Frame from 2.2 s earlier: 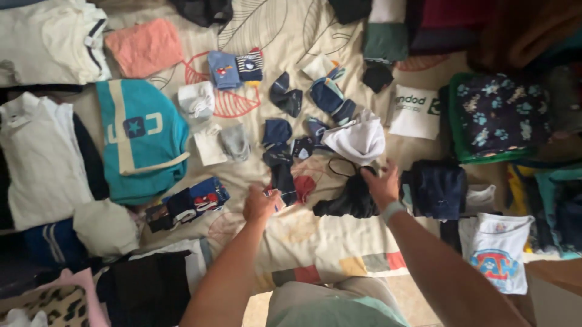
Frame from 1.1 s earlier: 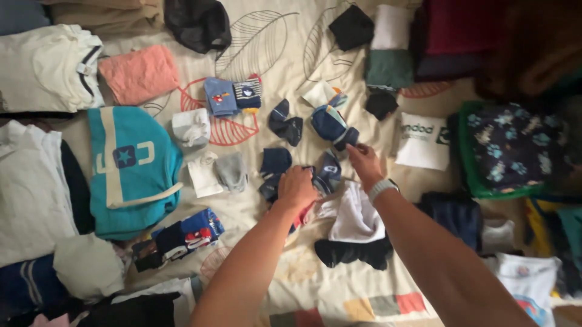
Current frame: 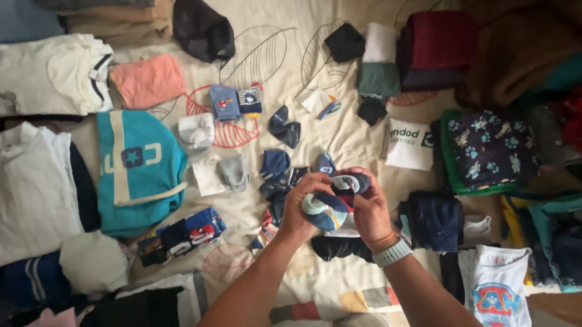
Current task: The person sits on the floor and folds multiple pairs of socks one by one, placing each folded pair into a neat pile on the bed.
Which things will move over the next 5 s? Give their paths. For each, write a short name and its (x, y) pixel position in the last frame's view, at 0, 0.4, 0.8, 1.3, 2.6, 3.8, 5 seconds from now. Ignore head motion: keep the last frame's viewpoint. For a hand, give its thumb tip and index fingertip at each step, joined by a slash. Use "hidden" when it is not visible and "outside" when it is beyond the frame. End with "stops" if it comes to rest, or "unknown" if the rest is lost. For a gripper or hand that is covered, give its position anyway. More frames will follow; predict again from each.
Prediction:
navy and pale blue striped socks: (333, 201) (321, 199) (286, 125) (282, 78) stops
dark navy ankle sock: (284, 127) (284, 127) (284, 127) (284, 127) (267, 156) (254, 240) (359, 300)
dark navy ankle sock: (275, 194) (275, 194) (275, 194) (275, 194) (275, 194) (344, 258) outside
left hand: (330, 201)/(332, 198) (324, 213)/(320, 186) (283, 139)/(280, 132) (282, 137)/(282, 141) (255, 139)/(268, 151) (238, 229)/(248, 224) outside
right hand: (352, 199)/(351, 170) (332, 208)/(331, 177) (340, 209)/(343, 202) (341, 205)/(343, 201) (337, 205)/(338, 201) (341, 251)/(345, 241) outside/(401, 316)

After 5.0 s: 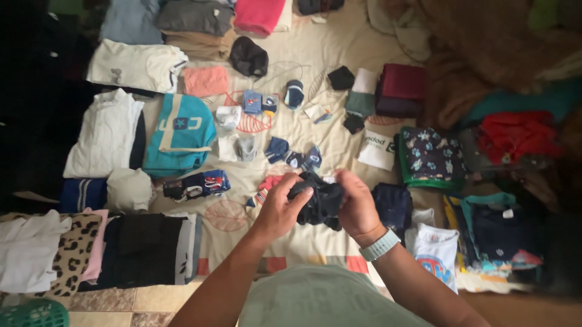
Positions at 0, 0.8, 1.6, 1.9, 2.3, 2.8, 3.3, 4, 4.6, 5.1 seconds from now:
dark navy ankle sock: (309, 195) (286, 189) (294, 169) (293, 168) (307, 154) (315, 166) (318, 153) (314, 158) (295, 170) (281, 169)
dark navy ankle sock: (329, 200) (292, 190) (300, 170) (298, 169) (313, 155) (321, 166) (323, 154) (318, 159) (300, 171) (287, 169)
left hand: (311, 191)/(309, 187) (286, 167)/(285, 160) (293, 141)/(288, 140) (281, 136)/(272, 135) (294, 177)/(297, 161) (287, 201)/(295, 173) (308, 179)/(314, 167) (306, 148)/(305, 139) (271, 157)/(271, 141) (275, 172)/(280, 166)
right hand: (339, 178)/(327, 177) (311, 169)/(291, 167) (326, 157)/(287, 150) (317, 147)/(290, 143) (339, 135)/(307, 128) (343, 139)/(312, 138) (338, 145)/(319, 142) (317, 178)/(314, 169) (310, 160)/(294, 161) (317, 161)/(296, 189)

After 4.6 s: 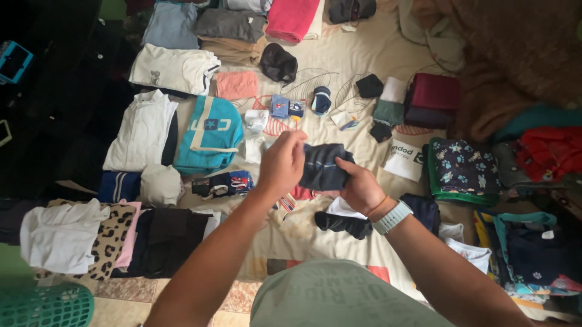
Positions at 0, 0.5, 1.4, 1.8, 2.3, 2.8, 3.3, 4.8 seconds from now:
dark navy ankle sock: (323, 167) (309, 164) (312, 166) (308, 168) (265, 136) (243, 119) (248, 111) (250, 116)
dark navy ankle sock: (326, 169) (311, 166) (314, 167) (310, 169) (267, 138) (244, 120) (248, 112) (250, 117)
small navy patterned socks with light blue cuffs: hidden hidden hidden hidden hidden (315, 175) (315, 175) (343, 210)
left hand: (302, 152)/(303, 137) (305, 167)/(309, 162) (288, 144)/(297, 150) (286, 147)/(293, 152) (262, 144)/(263, 139) (241, 124)/(237, 123) (255, 123)/(249, 109) (275, 197)/(266, 187)
right hand: (338, 158)/(322, 159) (344, 160)/(322, 186) (332, 156)/(320, 153) (319, 156)/(312, 155) (279, 137)/(276, 137) (300, 173)/(299, 175) (318, 205)/(321, 197) (342, 198)/(343, 195)

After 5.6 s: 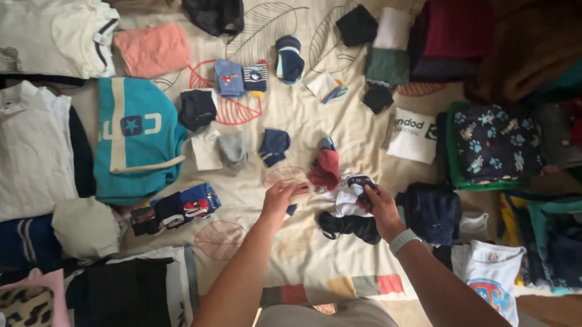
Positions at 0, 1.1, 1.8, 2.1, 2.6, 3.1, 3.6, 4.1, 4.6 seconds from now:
small navy patterned socks with light blue cuffs: (361, 188) (276, 207) (313, 243) (332, 270) (316, 283) (318, 248) (322, 250) (303, 217) (315, 231)
left hand: (294, 183)/(296, 184) (255, 240)/(241, 223) outside/(287, 324) outside outside outside outside outside outside
right hand: (366, 188)/(361, 188) (269, 220)/(265, 207) (312, 319)/(306, 284) outside outside outside outside outside outside

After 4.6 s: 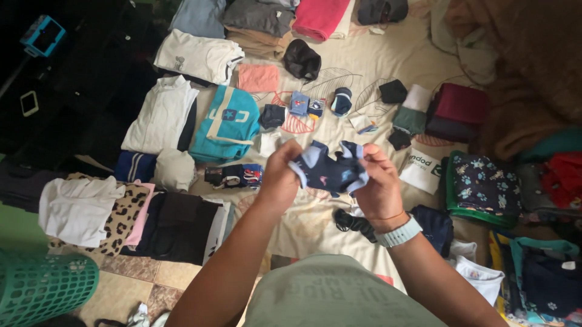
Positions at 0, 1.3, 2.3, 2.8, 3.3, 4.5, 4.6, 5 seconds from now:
small navy patterned socks with light blue cuffs: (329, 169) (333, 178) (316, 186) (322, 193) (323, 191) (322, 177) (321, 176) (315, 183)
left hand: (303, 163)/(300, 162) (317, 158)/(322, 149) (325, 170)/(326, 153) (321, 168)/(318, 175) (314, 168)/(321, 173) (326, 164)/(315, 159) (324, 163)/(309, 157) (320, 165)/(316, 172)
right hand: (369, 160)/(365, 150) (355, 165)/(335, 157) (333, 177)/(321, 173) (328, 182)/(328, 173) (344, 167)/(334, 166) (344, 164)/(319, 158) (335, 167)/(316, 155) (336, 171)/(329, 157)

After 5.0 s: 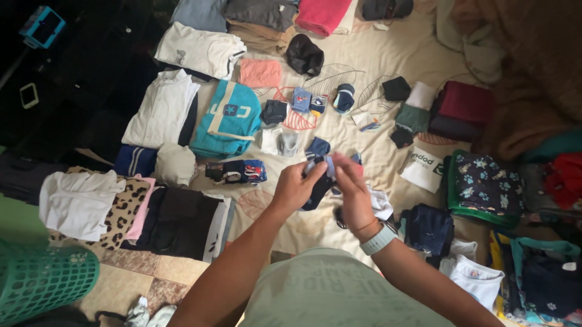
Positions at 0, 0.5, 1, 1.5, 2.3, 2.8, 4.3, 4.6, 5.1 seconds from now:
small navy patterned socks with light blue cuffs: (319, 182) (323, 182) (318, 183) (333, 197) (333, 183) (338, 170) (275, 184) (265, 198) (230, 141)
left hand: (324, 163)/(319, 171) (318, 159)/(329, 168) (311, 159)/(325, 167) (330, 171)/(342, 180) (325, 167)/(322, 170) (319, 196)/(331, 187) (277, 172)/(283, 166) (232, 182)/(241, 158) (230, 145)/(235, 139)
right hand: (340, 170)/(334, 156) (349, 167)/(340, 165) (356, 172)/(349, 172) (366, 170)/(361, 178) (351, 164)/(332, 150) (355, 144)/(322, 142) (271, 185)/(261, 181) (269, 188)/(257, 190) (273, 150)/(261, 160)

